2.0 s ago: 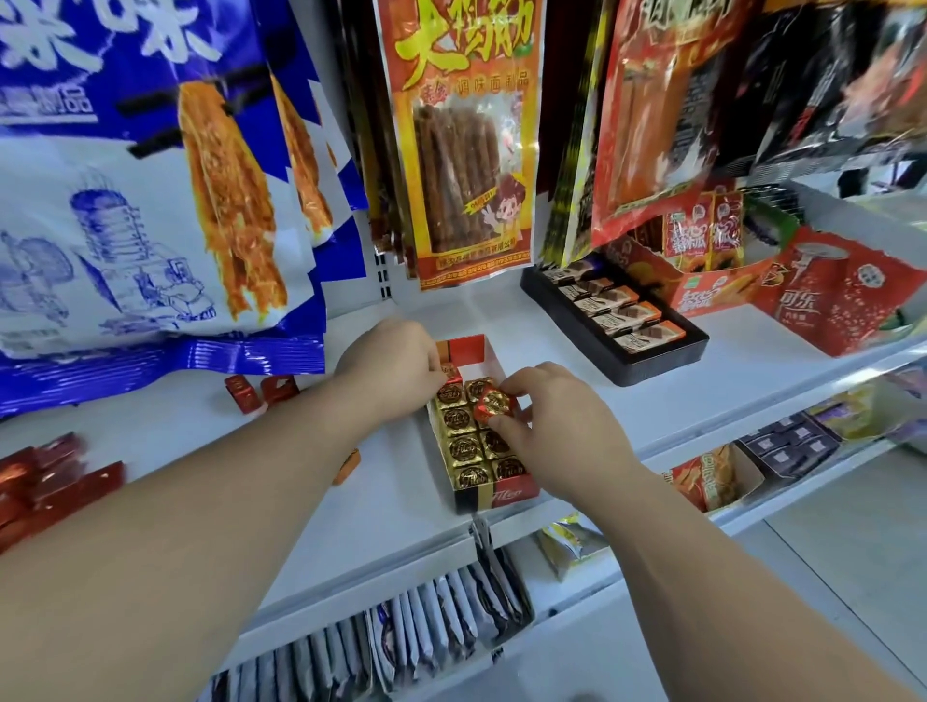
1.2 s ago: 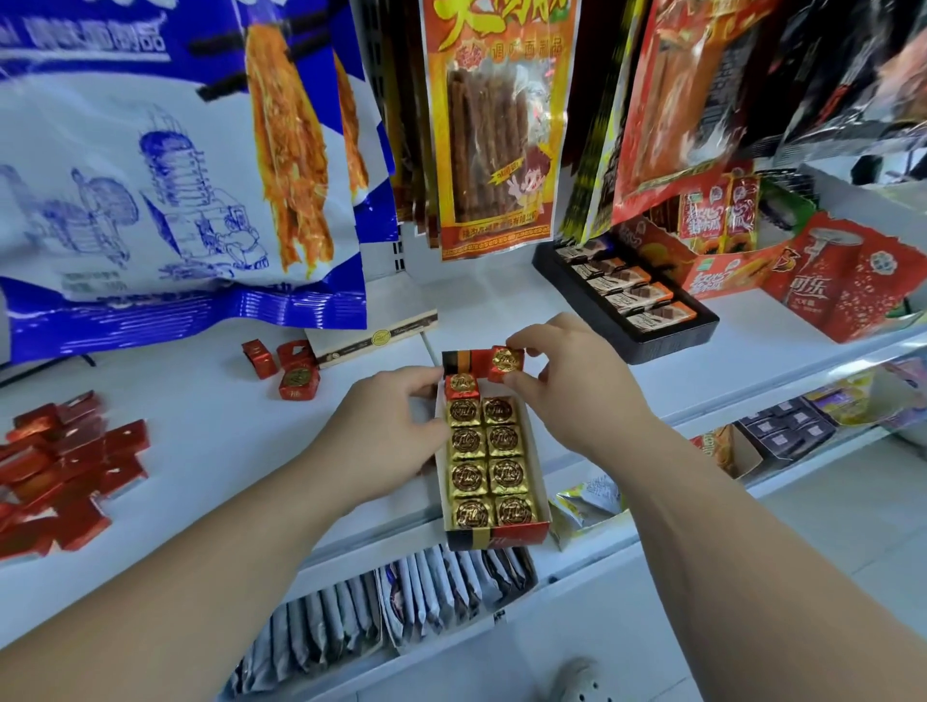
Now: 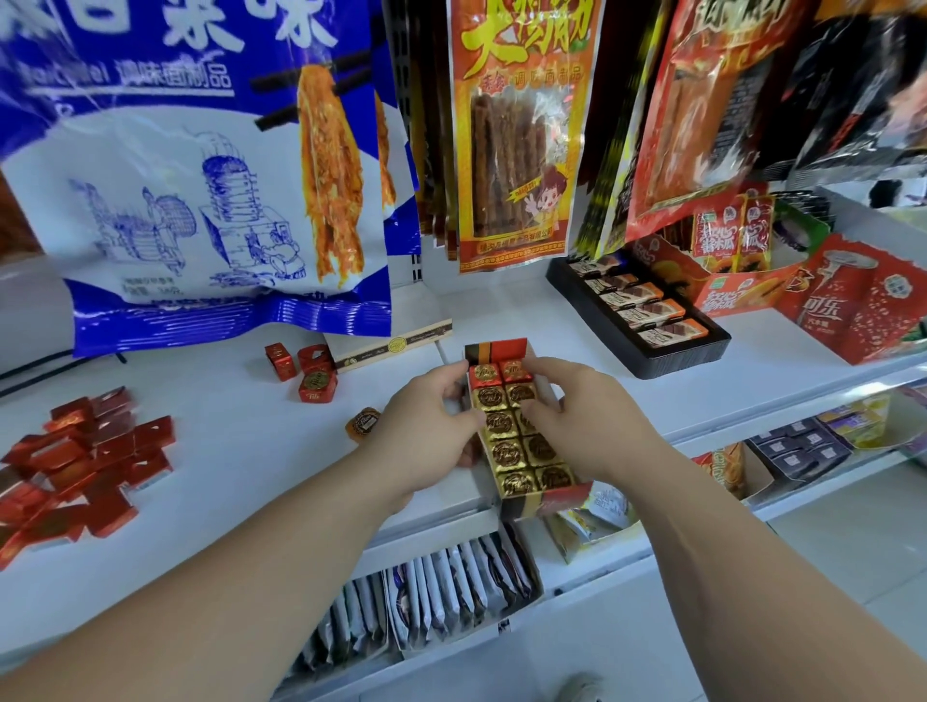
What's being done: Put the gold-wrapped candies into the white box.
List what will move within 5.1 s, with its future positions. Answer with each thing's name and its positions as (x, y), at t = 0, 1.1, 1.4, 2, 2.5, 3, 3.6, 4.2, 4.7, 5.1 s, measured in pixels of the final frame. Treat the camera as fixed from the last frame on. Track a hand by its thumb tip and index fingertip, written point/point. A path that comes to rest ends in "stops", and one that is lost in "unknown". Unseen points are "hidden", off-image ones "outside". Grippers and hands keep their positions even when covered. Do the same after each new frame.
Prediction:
red candy with gold top: (281, 360) (263, 376) (248, 405) (250, 494) (256, 479) (275, 476) (276, 485) (281, 492) (342, 415) (483, 346)
red candy with gold top: (317, 385) (293, 392) (298, 425) (312, 486) (315, 480) (333, 487) (340, 486) (338, 486) (479, 380) (550, 367)
left hand: (484, 402)/(502, 366) (278, 386)/(284, 366) (286, 419)/(266, 403) (273, 529)/(304, 447) (271, 495)/(284, 458) (289, 456)/(308, 445) (292, 511)/(298, 467) (289, 515)/(302, 477) (354, 441)/(341, 406) (495, 357)/(479, 332)
right hand: (526, 396)/(520, 355) (300, 434)/(299, 370) (312, 453)/(306, 418) (321, 527)/(321, 448) (303, 498)/(330, 477) (331, 503)/(338, 475) (338, 503)/(343, 476) (339, 503)/(337, 470) (477, 400)/(486, 360) (549, 375)/(556, 345)

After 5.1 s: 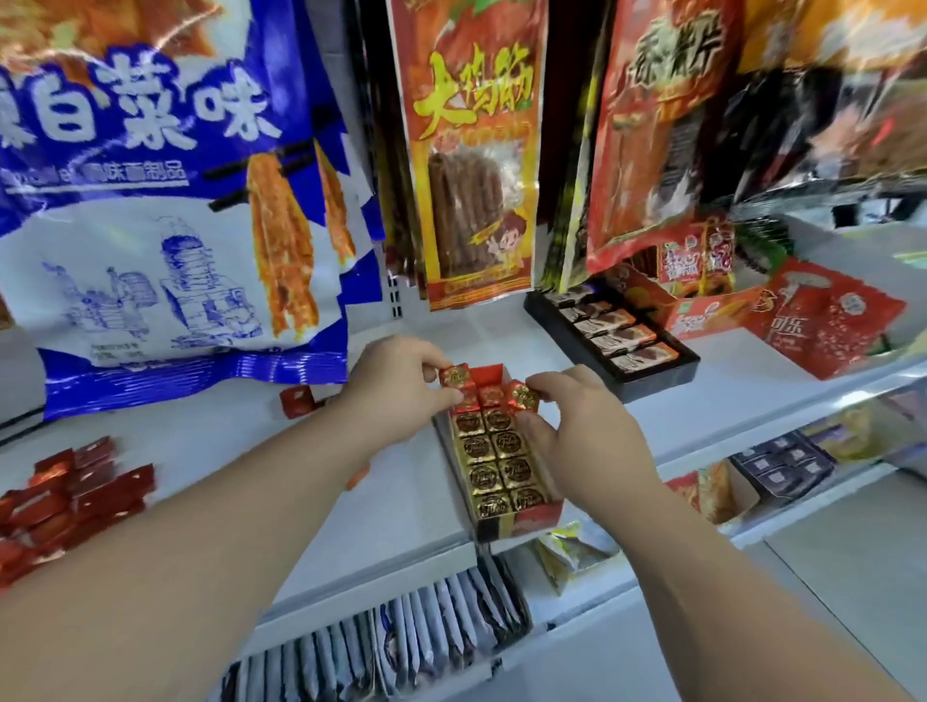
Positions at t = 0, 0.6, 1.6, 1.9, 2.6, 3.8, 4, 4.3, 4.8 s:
red candy with gold top: (521, 398) (496, 381) stops
red candy with gold top: (297, 401) (297, 401) (297, 401) (298, 399) (223, 462) (283, 523) (274, 522) (266, 515) (282, 516)
orange-gold wrapped candy: (356, 476) (356, 476) (356, 476) (351, 464) (345, 506) (324, 503) (316, 505) (310, 502) (311, 510)
left hand: (468, 391)/(453, 367) (468, 395)/(448, 354) (273, 423)/(274, 383) (300, 420)/(301, 377) (220, 452)/(206, 469) (301, 486)/(318, 487) (302, 481)/(290, 491) (325, 527)/(288, 515) (320, 531)/(322, 499)
right hand: (520, 406)/(527, 376) (497, 383)/(502, 368) (388, 416)/(395, 390) (339, 481)/(357, 436) (361, 514)/(323, 487) (353, 480)/(353, 477) (342, 481)/(351, 463) (336, 514)/(339, 484) (342, 512)/(349, 491)

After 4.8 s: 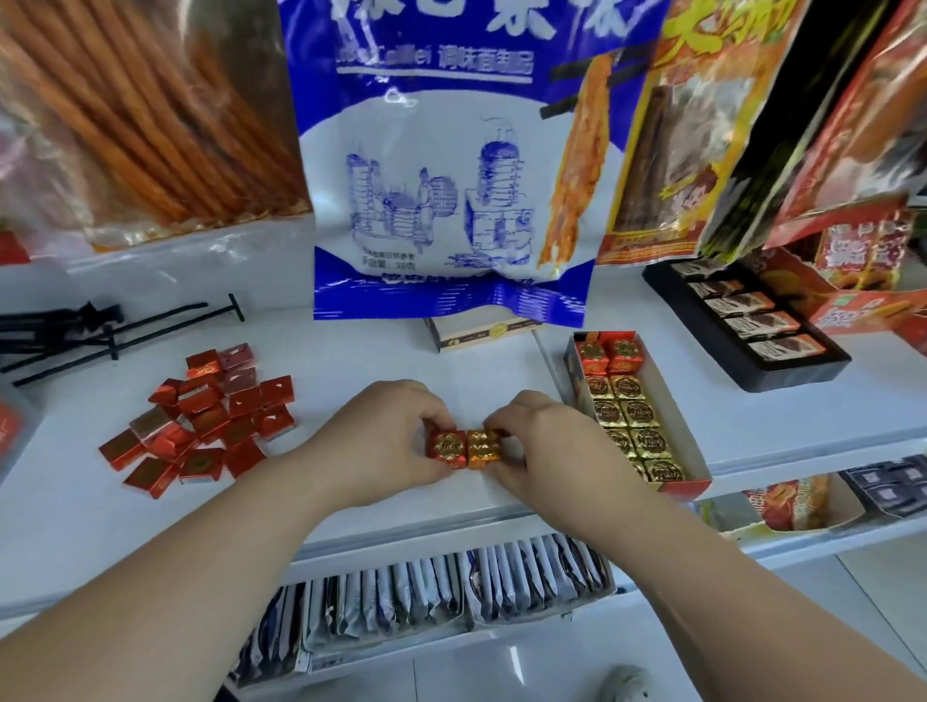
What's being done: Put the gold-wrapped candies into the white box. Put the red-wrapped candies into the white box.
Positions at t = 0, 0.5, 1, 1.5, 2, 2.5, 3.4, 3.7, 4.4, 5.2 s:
red and black candy box: (634, 415) (634, 415) (634, 415) (634, 415) (634, 419) (661, 382) (677, 313) (672, 323) stops
white cardboard box: (481, 327) (481, 327) (481, 327) (481, 327) (481, 327) (481, 327) (481, 327) (477, 310) (457, 393) (433, 393)
red candy with gold top: (448, 447) (567, 416) (637, 373) (637, 373) (748, 374) (748, 374) (748, 374) (748, 374) hidden hidden
orange-gold wrapped candy: (484, 447) (700, 392) (752, 385) (705, 375) (753, 370) (753, 370) (753, 370) (753, 370) hidden hidden
flat red square candy: hidden hidden hidden hidden hidden hidden hidden hidden (201, 486) (170, 484)
left hand: (458, 467)/(458, 437) (544, 428)/(549, 399) (619, 382)/(609, 352) (609, 378)/(610, 352) (674, 472)/(623, 383) (694, 445)/(666, 388) (721, 346)/(681, 316) (592, 345)/(568, 303) (438, 460)/(492, 403) (246, 479)/(237, 444)
right hand: (481, 453)/(483, 434) (654, 397)/(664, 364) (665, 383)/(670, 356) (645, 379)/(632, 352) (659, 371)/(653, 359) (750, 387)/(757, 364) (738, 390)/(759, 375) (701, 384)/(733, 338) (485, 492)/(485, 408) (463, 442)/(464, 412)

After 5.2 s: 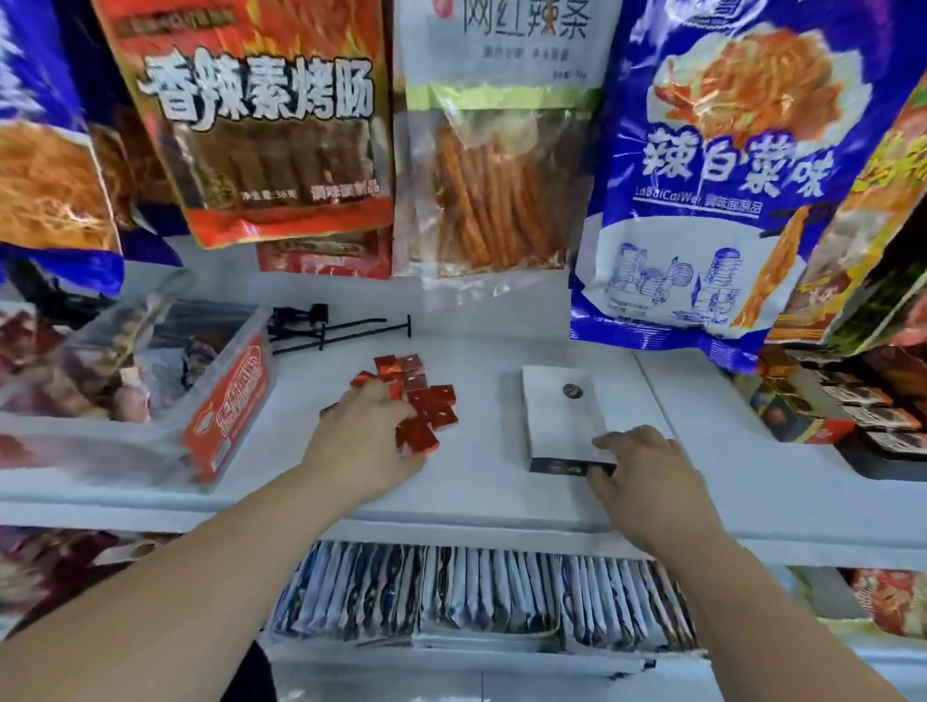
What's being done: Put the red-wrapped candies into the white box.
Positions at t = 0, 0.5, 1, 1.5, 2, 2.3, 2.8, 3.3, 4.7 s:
flat red square candy: (393, 443) (376, 440) (382, 451) (410, 479) (421, 477) (442, 461) (549, 424) (566, 438) hidden
flat red square candy: (419, 436) (419, 436) (422, 458) (460, 480) (462, 483) (471, 461) (556, 418) (570, 428) (548, 463)
left hand: (431, 454)/(421, 428) (396, 458)/(397, 432) (404, 468)/(405, 441) (430, 502)/(425, 468) (434, 503)/(433, 475) (451, 485)/(447, 467) (554, 449)/(549, 400) (554, 462)/(543, 433) (529, 488)/(530, 437)
right hand: (596, 463)/(594, 440) (422, 473)/(428, 434) (415, 456)/(424, 455) (461, 465)/(458, 464) (460, 496)/(462, 474) (476, 477)/(467, 447) (560, 442)/(555, 414) (566, 450)/(568, 428) (522, 466)/(538, 412)

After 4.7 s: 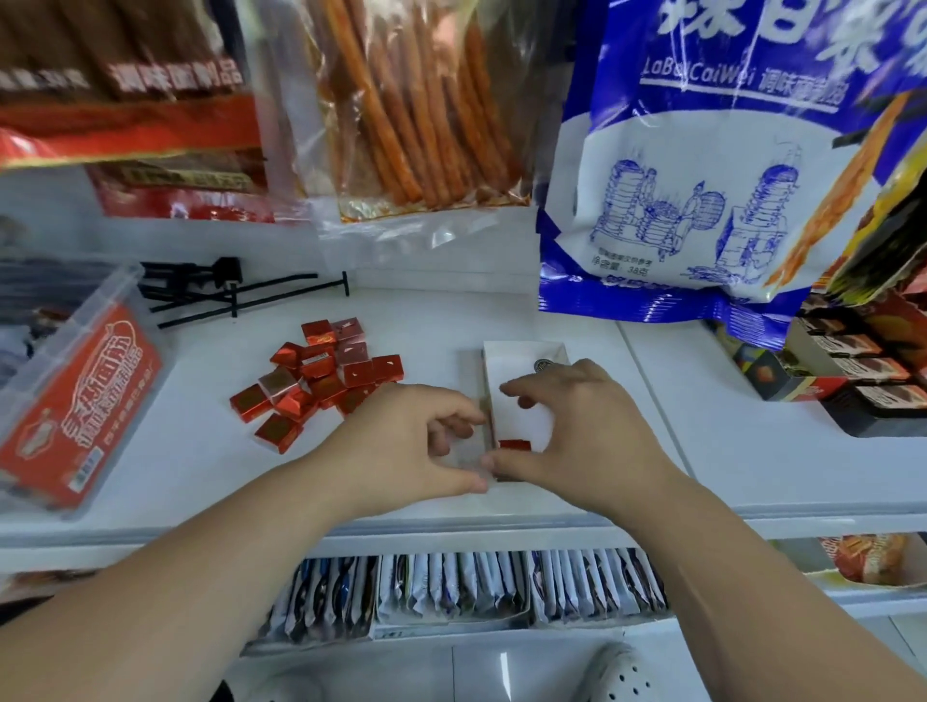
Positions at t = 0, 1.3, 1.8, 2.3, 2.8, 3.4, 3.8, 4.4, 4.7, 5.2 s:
flat red square candy: (278, 431) (303, 475) (328, 475) (391, 427) (516, 431) hidden hidden hidden hidden hidden
flat red square candy: (352, 401) (348, 469) (361, 464) (395, 417) (526, 414) (555, 449) (554, 450) (556, 452) (551, 449) (541, 441)
flat red square candy: hidden (382, 393) (382, 393) (382, 393) (382, 393) (382, 393) (382, 393) (382, 393) (391, 401) (404, 415)
left hand: (490, 487)/(491, 421) (323, 503)/(327, 448) (337, 495)/(337, 469) (403, 453)/(410, 388) (518, 450)/(522, 383) (520, 476)/(516, 406) (512, 480)/(514, 415) (517, 471)/(525, 418) (471, 421)/(472, 402) (301, 404)/(320, 377)
right hand: (481, 459)/(500, 387) (363, 518)/(362, 448) (366, 481)/(378, 456) (409, 440)/(410, 412) (522, 446)/(521, 406) (548, 463)/(546, 430) (549, 497)/(540, 439) (550, 478)/(538, 428) (508, 441)/(528, 377) (347, 460)/(355, 369)

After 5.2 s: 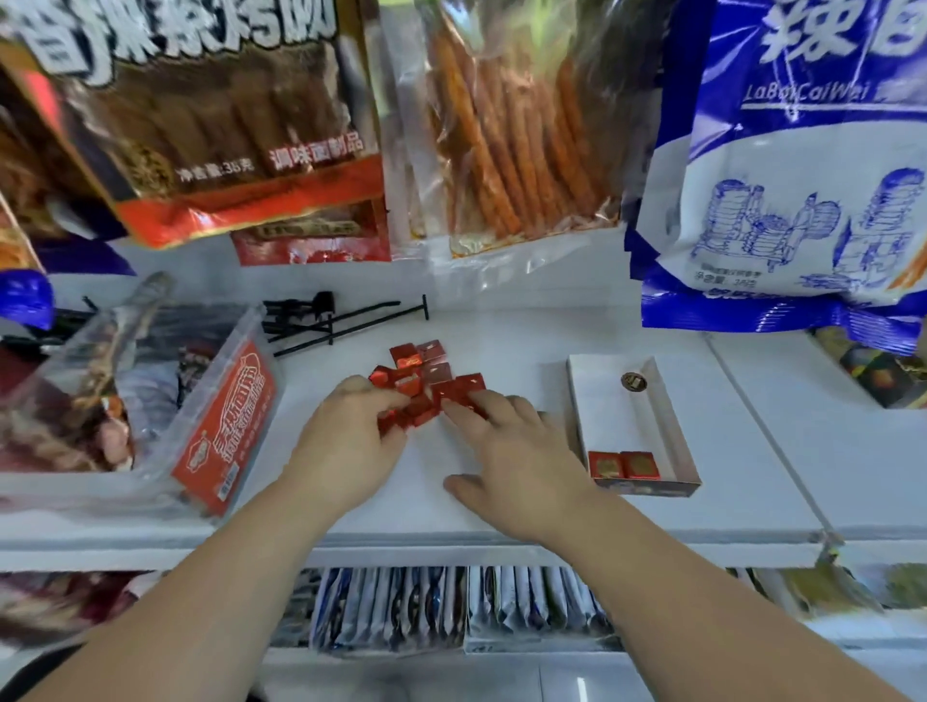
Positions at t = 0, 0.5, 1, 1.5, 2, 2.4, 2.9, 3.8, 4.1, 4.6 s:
white cardboard box: (630, 423) (630, 423) (630, 423) (630, 423) (630, 423) (630, 423) (630, 423) (630, 423) (627, 415) (624, 444)
flat red square candy: (388, 423) (401, 434) (402, 433) (423, 446) (456, 466) (458, 482) (469, 488) (632, 449) (709, 431) (680, 486)
flat red square candy: (491, 431) (504, 443) (502, 461) (502, 479) (502, 485) (507, 485) (500, 477) (639, 443) (715, 420) (668, 467)
left hand: (399, 422)/(413, 397) (429, 450)/(423, 435) (404, 437)/(408, 416) (440, 449)/(444, 420) (450, 450)/(468, 442) (463, 488)/(472, 446) (485, 511)/(468, 478) (654, 471)/(624, 439) (662, 501)/(625, 452) (593, 511)/(594, 480)
right hand: (444, 474)/(446, 389) (516, 462)/(507, 448) (503, 451)/(483, 434) (497, 495)/(486, 456) (504, 499)/(495, 469) (507, 500)/(500, 472) (501, 498)/(494, 463) (648, 475)/(631, 429) (722, 448)/(714, 406) (679, 497)/(657, 455)

